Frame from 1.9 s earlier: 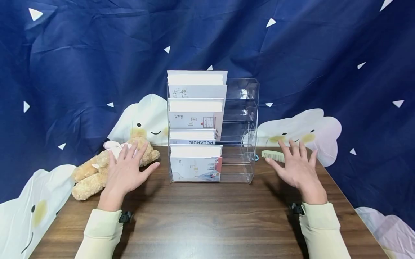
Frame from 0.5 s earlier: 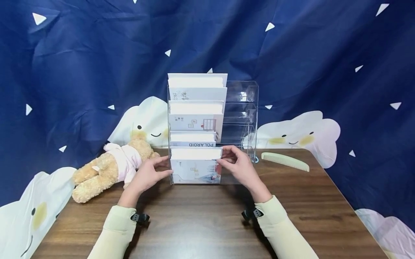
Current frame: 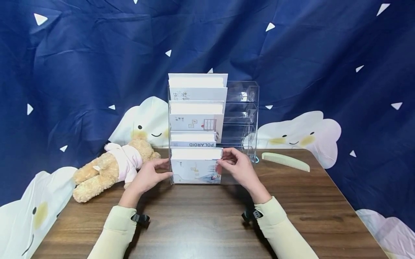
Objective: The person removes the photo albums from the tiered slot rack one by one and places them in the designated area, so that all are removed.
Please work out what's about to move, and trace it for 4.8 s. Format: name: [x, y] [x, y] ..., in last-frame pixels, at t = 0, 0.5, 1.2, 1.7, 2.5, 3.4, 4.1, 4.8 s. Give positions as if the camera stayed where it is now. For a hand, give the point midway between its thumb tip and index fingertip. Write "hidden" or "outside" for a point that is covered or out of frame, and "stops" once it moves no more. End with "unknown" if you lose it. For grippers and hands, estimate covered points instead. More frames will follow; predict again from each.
white photo album with colorful illustration: [196, 167] [196, 167] [198, 166] [198, 166] [207, 163] [231, 165] [268, 174] [291, 183]
right hand: [224, 156] [224, 157] [226, 157] [227, 156] [236, 154] [263, 156] [304, 167] [327, 179]

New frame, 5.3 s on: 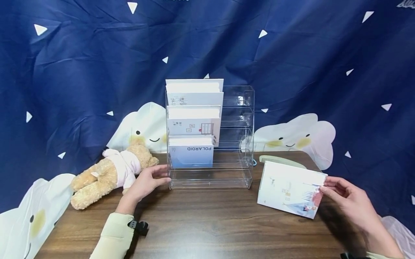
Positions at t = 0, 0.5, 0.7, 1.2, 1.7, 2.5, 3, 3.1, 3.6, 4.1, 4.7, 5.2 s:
white photo album with colorful illustration: [290, 189] [290, 190] [290, 191] [287, 191] [286, 191] [281, 188] stops
right hand: [325, 185] [324, 185] [325, 184] [322, 180] [319, 178] [310, 175] [309, 177] [308, 177] stops

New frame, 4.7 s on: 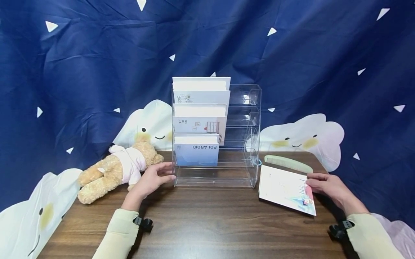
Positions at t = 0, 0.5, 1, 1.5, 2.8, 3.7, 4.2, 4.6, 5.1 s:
right hand: [312, 178] [312, 179] [312, 179] [313, 181] [282, 157] [249, 147] [235, 146] [228, 144] [223, 142]

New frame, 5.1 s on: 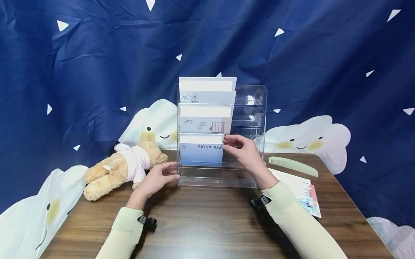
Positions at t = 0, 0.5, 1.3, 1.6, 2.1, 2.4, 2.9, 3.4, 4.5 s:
blue Polaroid photo album: [202, 152] [201, 152] [201, 152] [201, 151] [205, 148] [207, 145] [209, 143] [209, 148] [209, 175]
right hand: [228, 142] [225, 142] [225, 143] [225, 141] [229, 138] [232, 136] [236, 134] [236, 138] [236, 165]

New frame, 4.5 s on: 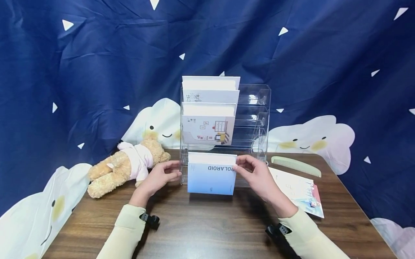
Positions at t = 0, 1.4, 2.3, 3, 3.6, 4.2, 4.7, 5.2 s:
blue Polaroid photo album: [211, 174] [205, 204] [199, 209] [197, 206] [193, 209] [191, 212] stops
right hand: [238, 164] [229, 190] [224, 194] [222, 190] [219, 193] [217, 198] stops

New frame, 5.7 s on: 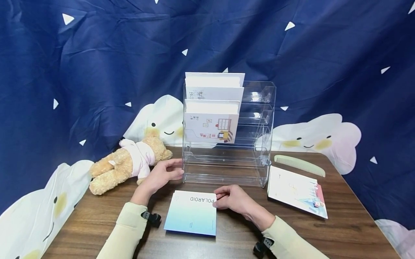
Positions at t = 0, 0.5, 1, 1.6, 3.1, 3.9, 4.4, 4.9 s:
right hand: [218, 199] [218, 200] [218, 199] [217, 199] [240, 126] [241, 111] stops

